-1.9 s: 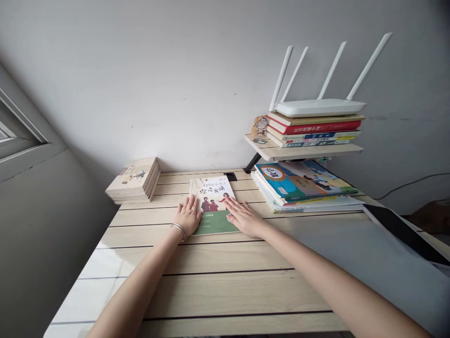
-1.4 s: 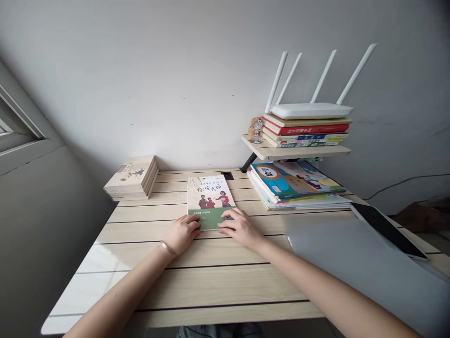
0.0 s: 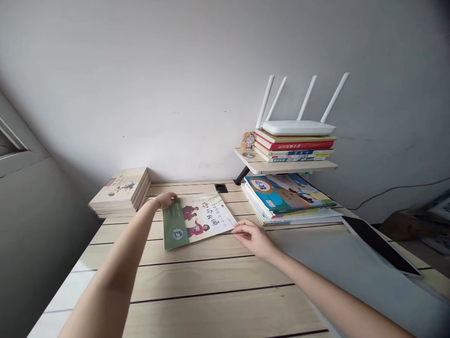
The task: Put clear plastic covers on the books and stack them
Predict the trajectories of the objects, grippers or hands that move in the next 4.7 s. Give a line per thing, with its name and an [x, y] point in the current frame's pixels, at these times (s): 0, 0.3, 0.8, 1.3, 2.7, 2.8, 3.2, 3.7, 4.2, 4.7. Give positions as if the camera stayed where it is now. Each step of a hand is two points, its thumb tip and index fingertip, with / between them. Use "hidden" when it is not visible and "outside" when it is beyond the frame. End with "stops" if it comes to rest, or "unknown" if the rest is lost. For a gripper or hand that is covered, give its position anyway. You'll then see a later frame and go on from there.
green and cream book: [198, 219] [203, 213] [204, 215] [205, 213] [205, 214] [205, 213] [203, 213] [201, 215] [205, 212] [206, 210]
right hand: [236, 236]/[232, 237] [234, 233]/[230, 230] [236, 231]/[232, 229] [190, 236]/[190, 233] [246, 229]/[239, 222] [245, 225]/[241, 218] [232, 220]/[237, 223] [233, 204]/[231, 201] [231, 227]/[232, 219] [229, 226]/[229, 219]

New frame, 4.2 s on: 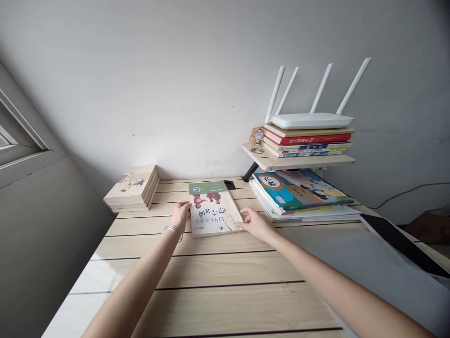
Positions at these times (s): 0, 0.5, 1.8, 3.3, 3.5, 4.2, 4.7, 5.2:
green and cream book: [213, 207] [214, 205] [214, 204] [202, 212] [210, 208] [213, 210] stops
left hand: [192, 205]/[191, 203] [195, 218]/[198, 215] [193, 229]/[194, 233] unknown
right hand: [239, 222]/[240, 214] [237, 222]/[237, 214] [243, 229]/[239, 229] [231, 221]/[235, 225] [237, 225]/[234, 218] [235, 230]/[229, 224] [216, 231]/[217, 232] [250, 229]/[246, 227]

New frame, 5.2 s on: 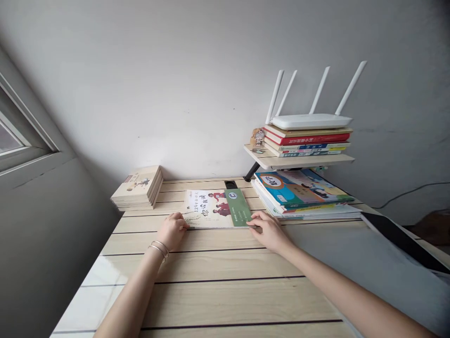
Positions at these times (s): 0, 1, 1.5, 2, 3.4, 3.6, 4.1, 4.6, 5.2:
green and cream book: [217, 208] [214, 211] [215, 209] [213, 210] [178, 200] stops
left hand: [183, 227]/[188, 227] [194, 225]/[196, 225] unknown
right hand: [252, 227]/[248, 225] [232, 210]/[238, 212] [230, 212]/[232, 220] [230, 215]/[232, 216] [194, 208]/[193, 209] [194, 208]/[191, 208] [191, 210]/[190, 211] [191, 212]/[190, 210] [193, 213]/[193, 208]

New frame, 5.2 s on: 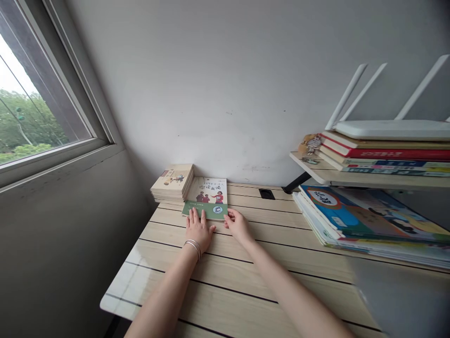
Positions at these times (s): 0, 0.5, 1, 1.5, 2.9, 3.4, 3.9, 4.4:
green and cream book: [207, 198] [208, 198] [214, 202] [188, 175] [171, 181] [174, 180] [174, 180] [182, 181]
left hand: [213, 225]/[202, 211] [196, 214]/[194, 210] [196, 206]/[194, 207] [161, 183]/[162, 190] [151, 191]/[151, 192] [152, 190]/[152, 192] [150, 191]/[151, 192] [162, 193]/[159, 196]
right hand: [224, 215]/[225, 210] [218, 207]/[220, 210] [230, 216]/[232, 217] [200, 191]/[202, 193] [185, 194]/[184, 194] [188, 194]/[184, 195] [187, 194]/[184, 197] [198, 192]/[198, 195]

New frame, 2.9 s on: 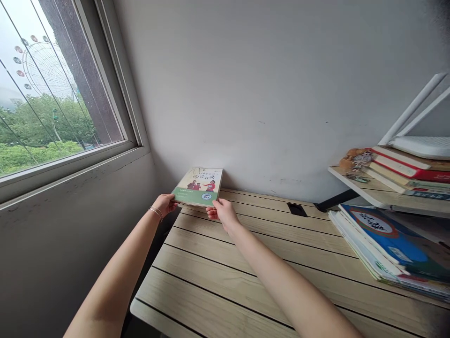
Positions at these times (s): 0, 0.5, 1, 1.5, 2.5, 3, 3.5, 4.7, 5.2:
green and cream book: [199, 186] [201, 186] [201, 186] [211, 188] [232, 207] stops
blue math textbook: [401, 240] [401, 240] [401, 240] [401, 240] [401, 240] [401, 240] [401, 240] outside [448, 240]
left hand: [176, 194]/[176, 196] [177, 193]/[177, 195] [175, 194]/[176, 195] [189, 198]/[186, 201] [209, 223]/[210, 222] [230, 233]/[230, 221] [228, 232]/[227, 220] [273, 276]/[274, 259] [275, 276]/[275, 260]
right hand: [212, 201]/[211, 201] [215, 201]/[211, 202] [214, 202]/[212, 204] [228, 201]/[227, 204] [249, 225]/[248, 226] [251, 230]/[251, 221] [257, 232]/[253, 227] outside outside

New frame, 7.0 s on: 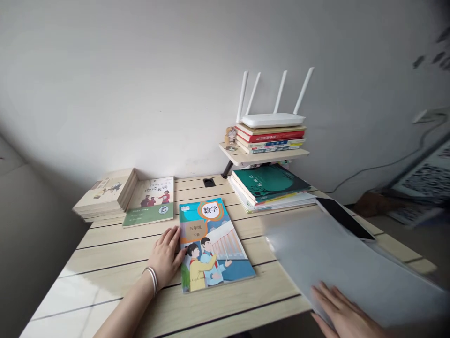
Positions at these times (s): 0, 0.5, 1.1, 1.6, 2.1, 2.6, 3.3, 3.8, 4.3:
bunch of translucent plastic covers: [330, 263] [354, 269] [361, 277] [284, 275] [227, 288] [222, 288] [229, 282] [259, 278] [294, 274]
single clear plastic cover: hidden hidden hidden hidden hidden [173, 264] [152, 275] [145, 274] [135, 272]
left hand: [182, 248]/[180, 229] [182, 242]/[181, 226] [291, 266]/[296, 264] [227, 256]/[224, 263] [178, 283]/[173, 291] [143, 261]/[147, 258] [123, 276]/[127, 273] unknown
right hand: [313, 311]/[306, 290] [322, 327]/[312, 292] [358, 308]/[344, 307] [301, 286]/[289, 280] unknown

